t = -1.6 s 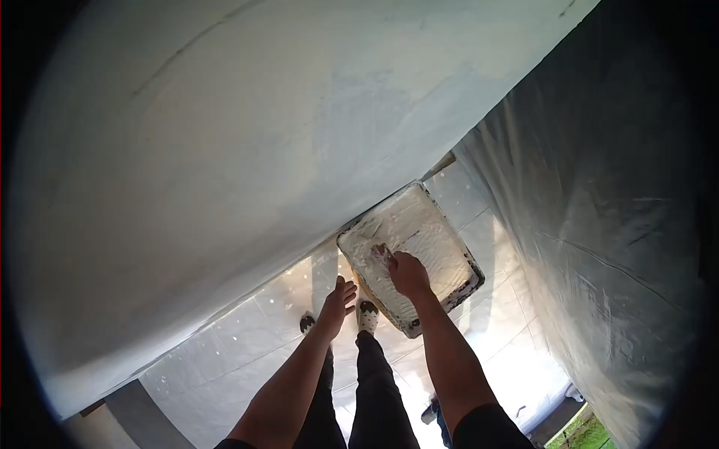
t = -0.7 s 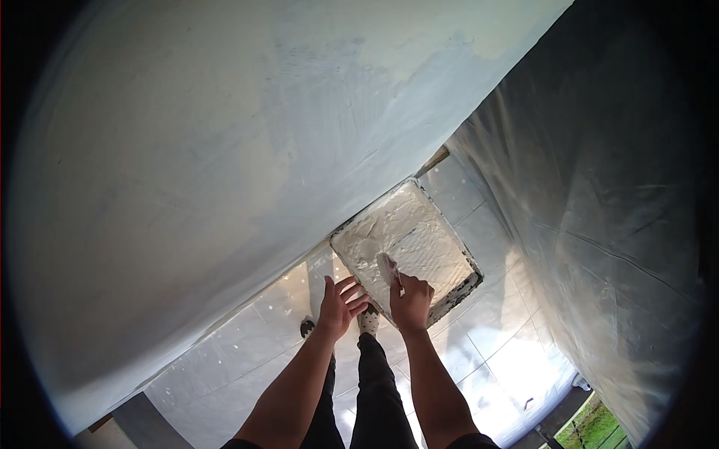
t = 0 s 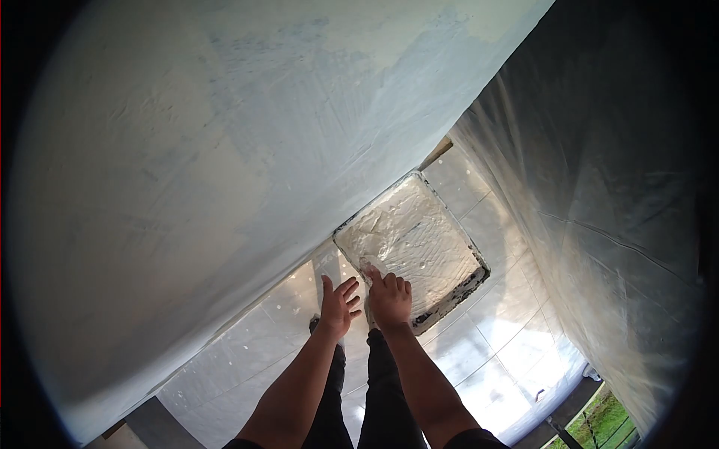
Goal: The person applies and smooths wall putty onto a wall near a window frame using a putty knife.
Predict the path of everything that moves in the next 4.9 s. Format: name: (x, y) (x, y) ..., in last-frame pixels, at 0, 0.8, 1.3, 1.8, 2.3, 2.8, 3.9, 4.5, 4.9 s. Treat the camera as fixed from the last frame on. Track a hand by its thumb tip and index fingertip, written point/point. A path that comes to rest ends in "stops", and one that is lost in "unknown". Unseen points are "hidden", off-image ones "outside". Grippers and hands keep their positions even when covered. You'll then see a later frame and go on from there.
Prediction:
red plastic putty scraper: (370, 276) (396, 281) (368, 289) (399, 297) (374, 263) (375, 274) (376, 262) (371, 260) (394, 242)
left hand: (321, 274)/(355, 280) (319, 277)/(363, 281) (302, 286)/(345, 289) (301, 285)/(343, 290) unknown
right hand: (378, 284)/(375, 271) (397, 295)/(402, 295) (365, 292)/(360, 294) (400, 312)/(401, 314) (384, 267)/(388, 265) (385, 276)/(387, 271) (385, 264)/(388, 261) (384, 259)/(387, 258) (402, 246)/(403, 246)

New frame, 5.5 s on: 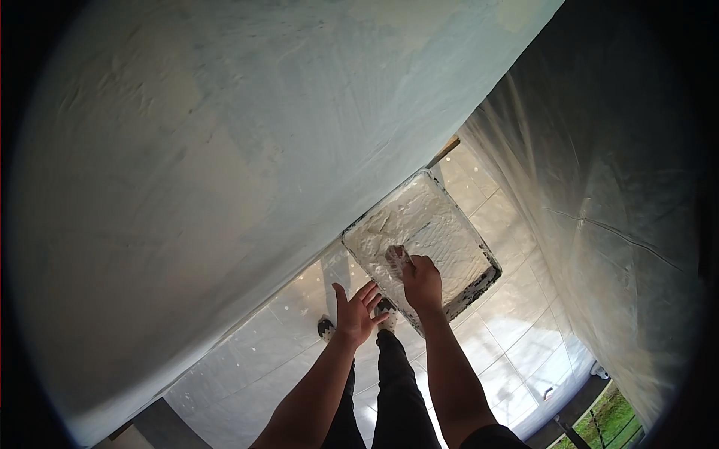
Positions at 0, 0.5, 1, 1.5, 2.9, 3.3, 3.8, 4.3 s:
red plastic putty scraper: (398, 259) (385, 267) (393, 257) (384, 260) (403, 266) (433, 288) hidden hidden
right hand: (407, 263)/(410, 264) (394, 271)/(396, 265) (403, 262)/(403, 259) (393, 264)/(395, 261) (414, 265)/(410, 268) (450, 295)/(440, 287) unknown

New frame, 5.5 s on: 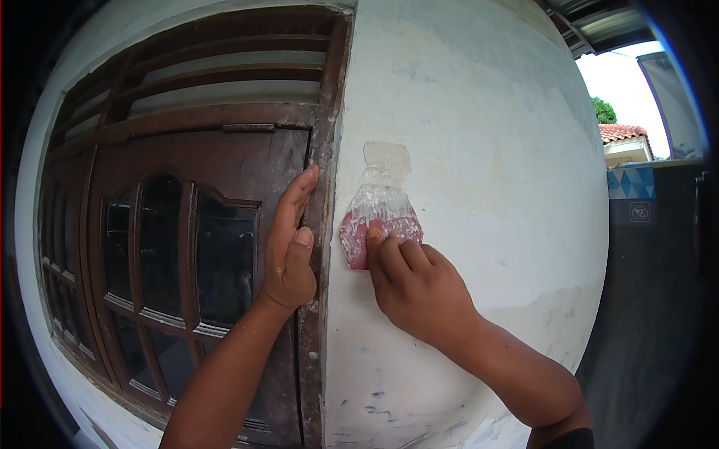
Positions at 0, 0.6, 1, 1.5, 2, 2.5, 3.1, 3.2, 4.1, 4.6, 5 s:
red plastic putty scraper: (380, 227) (382, 221) (383, 170) (405, 172) (398, 173) (398, 228) (385, 199) (398, 206) (388, 182) (344, 156) (378, 220)
left hand: (306, 224)/(308, 171) (303, 226)/(308, 174) (305, 225)/(312, 177) (308, 227)/(315, 180) (307, 228)/(317, 180) (306, 228)/(309, 177) (306, 233)/(298, 169) (307, 234)/(299, 170) (300, 231)/(288, 167) (296, 232)/(280, 166) (290, 234)/(279, 167)
right hand: (396, 263)/(384, 234) (402, 256)/(386, 224) (403, 214)/(391, 178) (421, 218)/(406, 181) (416, 221)/(406, 183) (425, 248)/(422, 222) (407, 199)/(412, 201) (420, 208)/(426, 210) (412, 178)/(418, 189) (383, 178)/(371, 159) (398, 240)/(389, 221)

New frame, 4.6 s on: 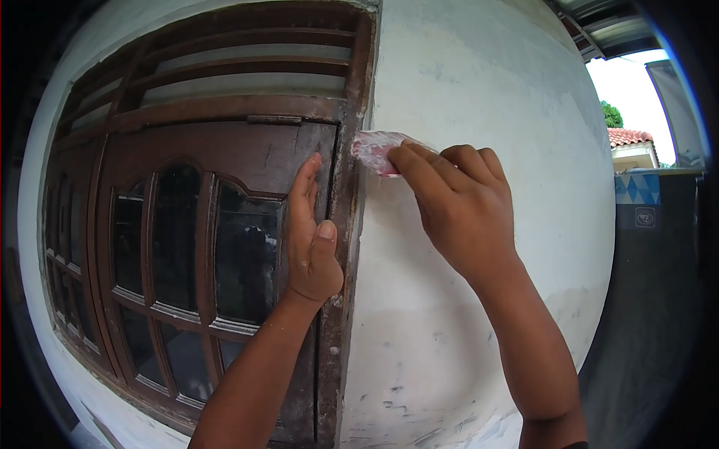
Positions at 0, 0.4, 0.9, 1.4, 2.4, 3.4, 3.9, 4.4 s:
red plastic putty scraper: (384, 153) (414, 217) (422, 231) (433, 213) (444, 179) (447, 173) (439, 161) (429, 172)
left hand: (336, 226)/(314, 159) (329, 228)/(314, 160) (331, 221)/(321, 163) (334, 221)/(328, 165) (338, 222)/(333, 168) (340, 223)/(338, 172) (345, 222)/(343, 172) (345, 224)/(344, 175)
right hand: (421, 176)/(411, 157) (432, 237)/(426, 218) (440, 251)/(428, 229) (452, 245)/(440, 216) (460, 229)/(453, 197) (461, 221)/(452, 189) (453, 208)/(446, 174) (440, 220)/(433, 183)

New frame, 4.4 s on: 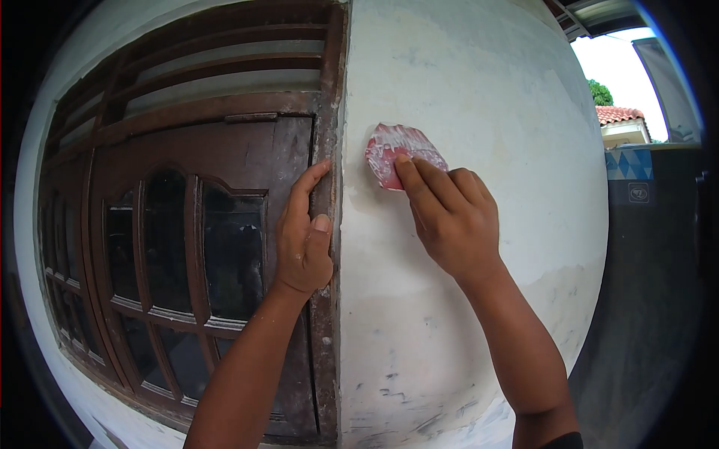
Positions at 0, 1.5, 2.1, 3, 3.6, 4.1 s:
red plastic putty scraper: (402, 156) (463, 342) outside outside stops
left hand: (321, 214)/(319, 166) (317, 266)/(325, 214) outside outside outside outside
right hand: (417, 204)/(406, 167) (466, 369)/(472, 351) outside outside stops

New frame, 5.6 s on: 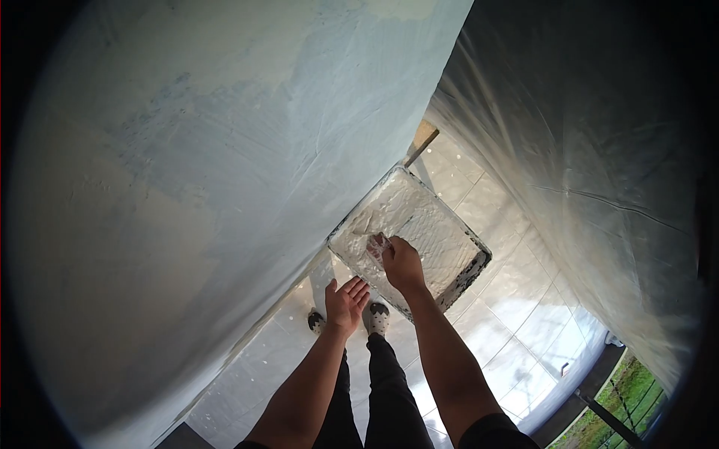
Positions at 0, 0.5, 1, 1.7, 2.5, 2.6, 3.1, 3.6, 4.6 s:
red plastic putty scraper: (377, 246) (378, 248) (373, 260) (372, 258) (368, 256) (369, 253) (377, 259) (374, 260) (384, 264)

